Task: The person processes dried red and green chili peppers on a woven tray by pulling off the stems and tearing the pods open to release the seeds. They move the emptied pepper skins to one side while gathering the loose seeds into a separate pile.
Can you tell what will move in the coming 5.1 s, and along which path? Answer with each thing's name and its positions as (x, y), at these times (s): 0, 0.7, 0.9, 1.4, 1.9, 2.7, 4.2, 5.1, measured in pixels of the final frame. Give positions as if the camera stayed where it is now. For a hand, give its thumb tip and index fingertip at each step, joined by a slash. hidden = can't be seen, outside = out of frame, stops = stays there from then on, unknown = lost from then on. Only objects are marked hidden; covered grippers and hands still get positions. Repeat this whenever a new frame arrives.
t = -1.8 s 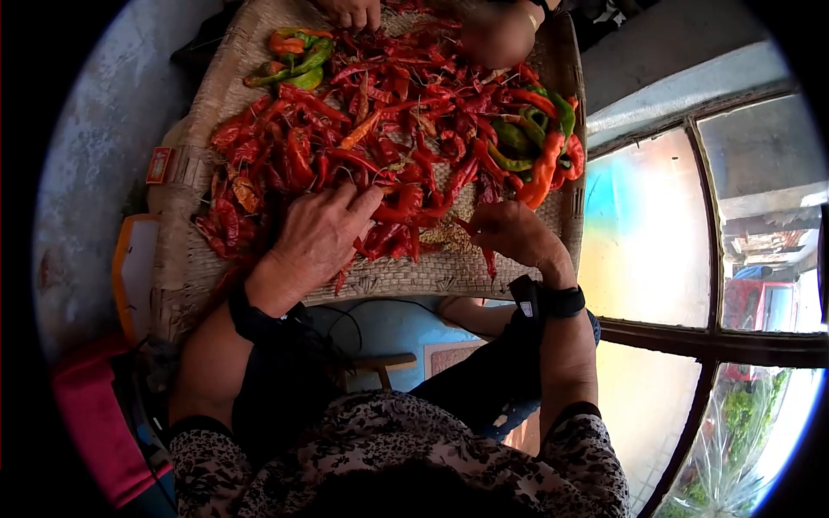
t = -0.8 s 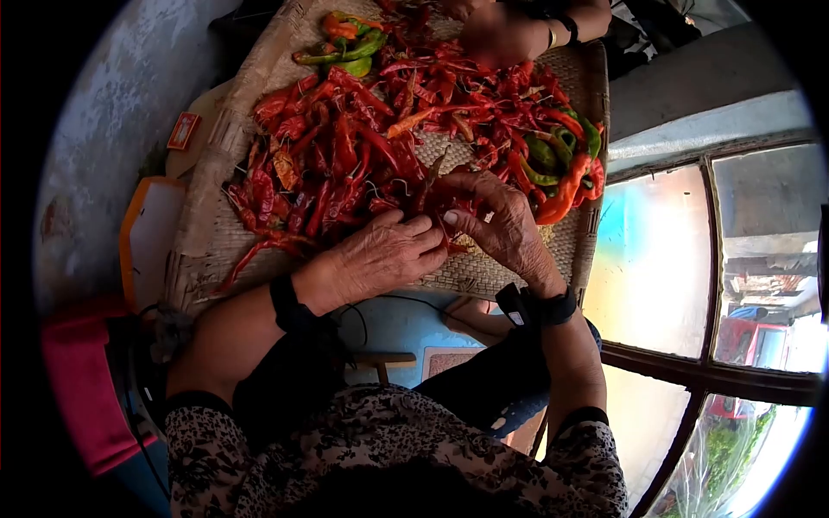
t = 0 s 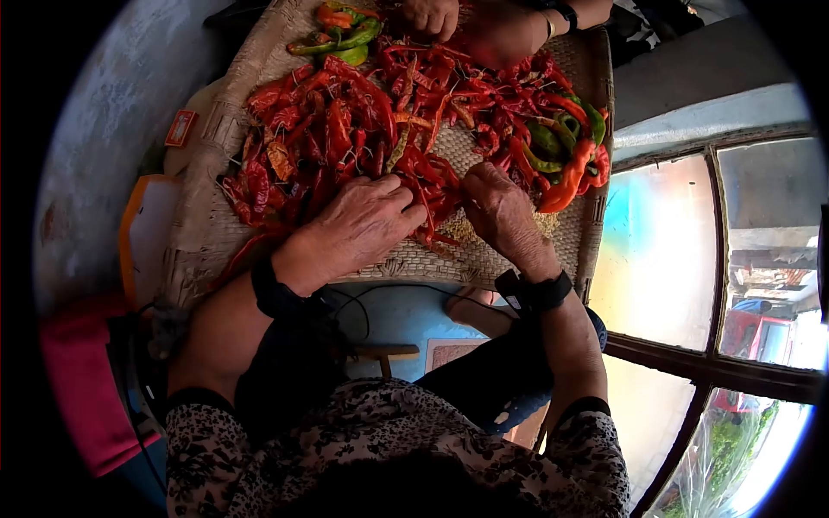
left hand: (394, 218)/(410, 211) (383, 197)/(397, 183) (380, 201)/(394, 188) (386, 190)/(381, 190) (376, 190)/(381, 186) (380, 194)/(384, 192) (392, 200)/(397, 187) (407, 244)/(411, 238)
right hand: (473, 202)/(463, 180) (519, 220)/(515, 189) (512, 212)/(505, 184) (503, 213)/(499, 202) (567, 159)/(565, 142) (583, 145)/(568, 133) (476, 157)/(476, 132) (422, 144)/(435, 125)

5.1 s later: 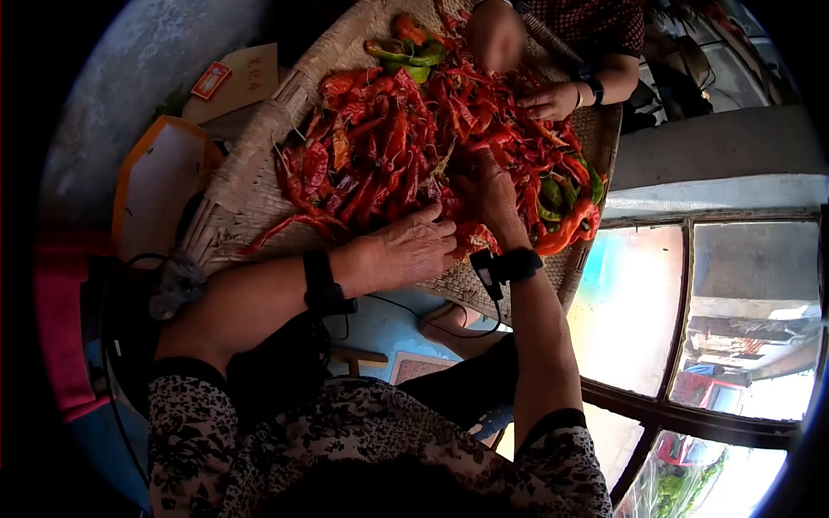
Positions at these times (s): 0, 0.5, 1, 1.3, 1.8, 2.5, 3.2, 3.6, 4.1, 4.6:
straight dried red chili: hidden hidden hidden hidden hidden hidden hidden (531, 203) (559, 190) hidden
left hand: (425, 257)/(429, 253) (434, 253)/(441, 249) (446, 249)/(460, 241) (438, 249)/(456, 238) (426, 248)/(440, 238) (438, 246)/(454, 239) stops
right hand: (455, 172)/(468, 157) (485, 224)/(482, 203) (479, 228)/(486, 216) (493, 228)/(489, 211) (473, 218)/(471, 202) (484, 227)/(487, 216) (525, 213)/(538, 210) (519, 225)/(528, 226) (555, 197)/(551, 190) (563, 193)/(559, 186)

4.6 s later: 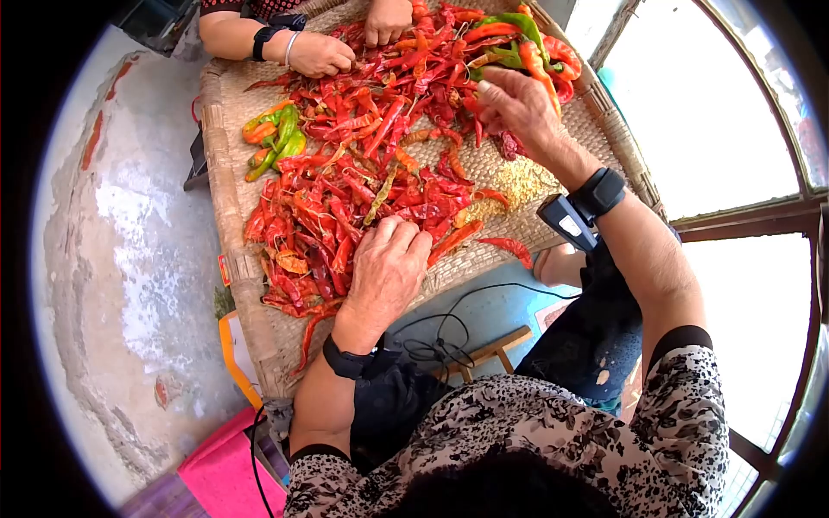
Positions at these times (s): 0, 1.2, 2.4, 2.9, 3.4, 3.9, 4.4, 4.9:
curved dried red chili: (508, 247) hidden hidden hidden (512, 332) (491, 321) hidden hidden
right hand: (476, 82)/(477, 75) (465, 140)/(458, 124) (480, 269)/(479, 257) (487, 302)/(480, 293) (497, 320)/(497, 311) (483, 305)/(486, 297) (481, 303)/(482, 293) (467, 340)/(467, 336)

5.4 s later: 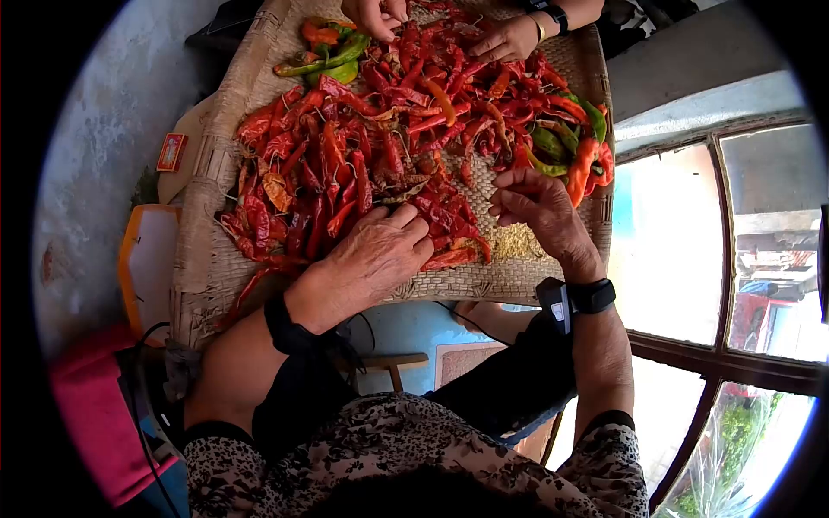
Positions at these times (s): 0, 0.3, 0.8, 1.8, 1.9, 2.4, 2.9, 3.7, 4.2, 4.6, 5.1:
flat orange-red dried chili: hidden hidden hidden (438, 197) (437, 196) (435, 177) (440, 202) hidden hidden hidden hidden
slender red chili with stem: hidden hidden hidden (456, 174) (461, 176) (535, 110) hidden hidden hidden hidden hidden
glossy long red chili: hidden hidden hidden hidden hidden hidden hidden hidden (445, 202) (440, 183) (450, 206)
left hand: (403, 255)/(417, 243) (408, 255)/(426, 236) (430, 274)/(454, 259) (411, 206)/(414, 194) (412, 203)/(414, 189) (419, 202)/(411, 192) (424, 219)/(411, 215) (419, 230)/(418, 220) (420, 213)/(420, 205) (421, 199)/(416, 192) (428, 215)/(428, 206)
right hand: (500, 191)/(492, 178) (585, 117)/(565, 110) (460, 179)/(451, 155) (499, 169)/(499, 159) (495, 191)/(493, 181) (551, 136)/(546, 116) (450, 225)/(441, 205) (441, 191)/(453, 191) (473, 181)/(469, 150) (480, 201)/(487, 196) (470, 220)/(473, 162)

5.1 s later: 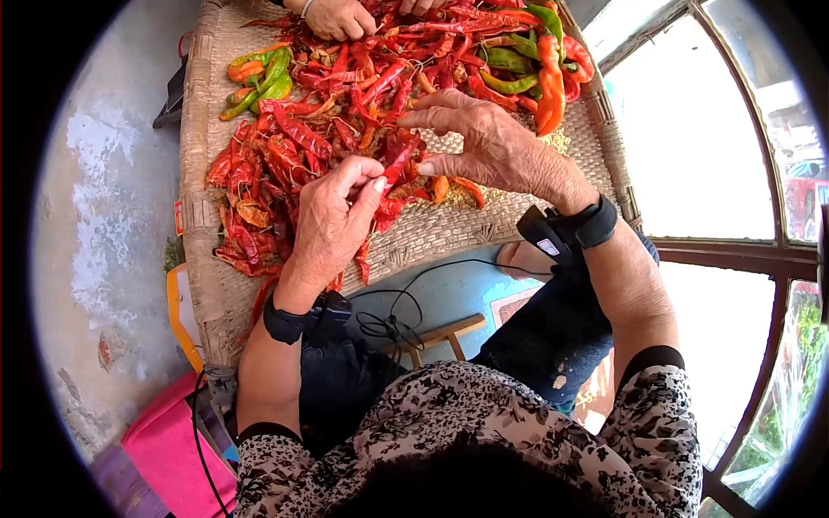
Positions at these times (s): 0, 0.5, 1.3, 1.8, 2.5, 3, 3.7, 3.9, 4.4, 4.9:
shriveled yellow-green chili: hidden hidden hidden hidden hidden hidden (368, 147) (315, 129) (333, 150) (302, 137)
small yellow-orange dried chili: (439, 189) (439, 189) (435, 116) hidden hidden hidden hidden hidden hidden hidden
left hand: (380, 179)/(377, 171) (389, 193)/(378, 178) (349, 162)/(339, 142) (343, 160)/(333, 134) (374, 177)/(353, 141) (398, 189)/(374, 142) (353, 169)/(347, 153) (317, 142)/(307, 116) (329, 148)/(329, 141) (318, 142)/(321, 138)
right hand: (421, 167)/(399, 110) (485, 48)/(504, 25) (464, 105)/(455, 97) (422, 150)/(424, 131) (379, 155)/(382, 153) (405, 152)/(409, 155) (430, 164)/(435, 153) (432, 166)/(430, 152) (412, 113)/(410, 73) (435, 96)/(426, 89)

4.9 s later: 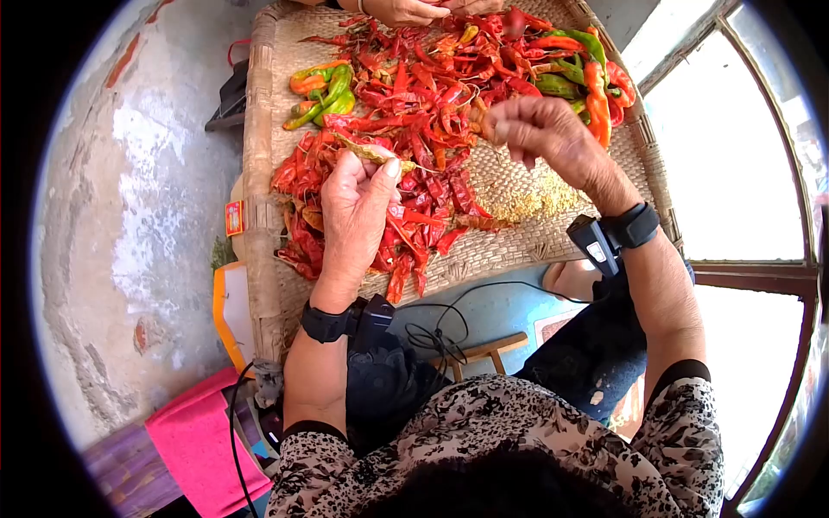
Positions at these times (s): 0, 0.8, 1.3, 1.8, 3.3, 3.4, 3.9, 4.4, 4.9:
mottled orange-red dried chili: hidden hidden hidden hidden (426, 164) (417, 161) (464, 132) hidden hidden
thin small red chili: hidden hidden hidden hidden (503, 202) (512, 178) hidden hidden hidden
long orange-red chili: hidden hidden hidden hidden hidden hidden hidden (460, 183) (440, 164)
left hand: (392, 158)/(394, 155) (427, 282)/(421, 240) (414, 209)/(423, 195) (411, 189)/(410, 177) (400, 167)/(401, 168) (392, 162)/(393, 163) (439, 190)/(435, 183) (437, 197)/(430, 189) (432, 191)/(426, 173)
right hand: (498, 122)/(487, 115) (482, 215)/(489, 171) (476, 162)/(480, 151) (497, 148)/(497, 152) (486, 174)/(490, 176) (498, 144)/(498, 144) (462, 214)/(462, 203) (477, 159)/(475, 129) (480, 157)/(485, 147)

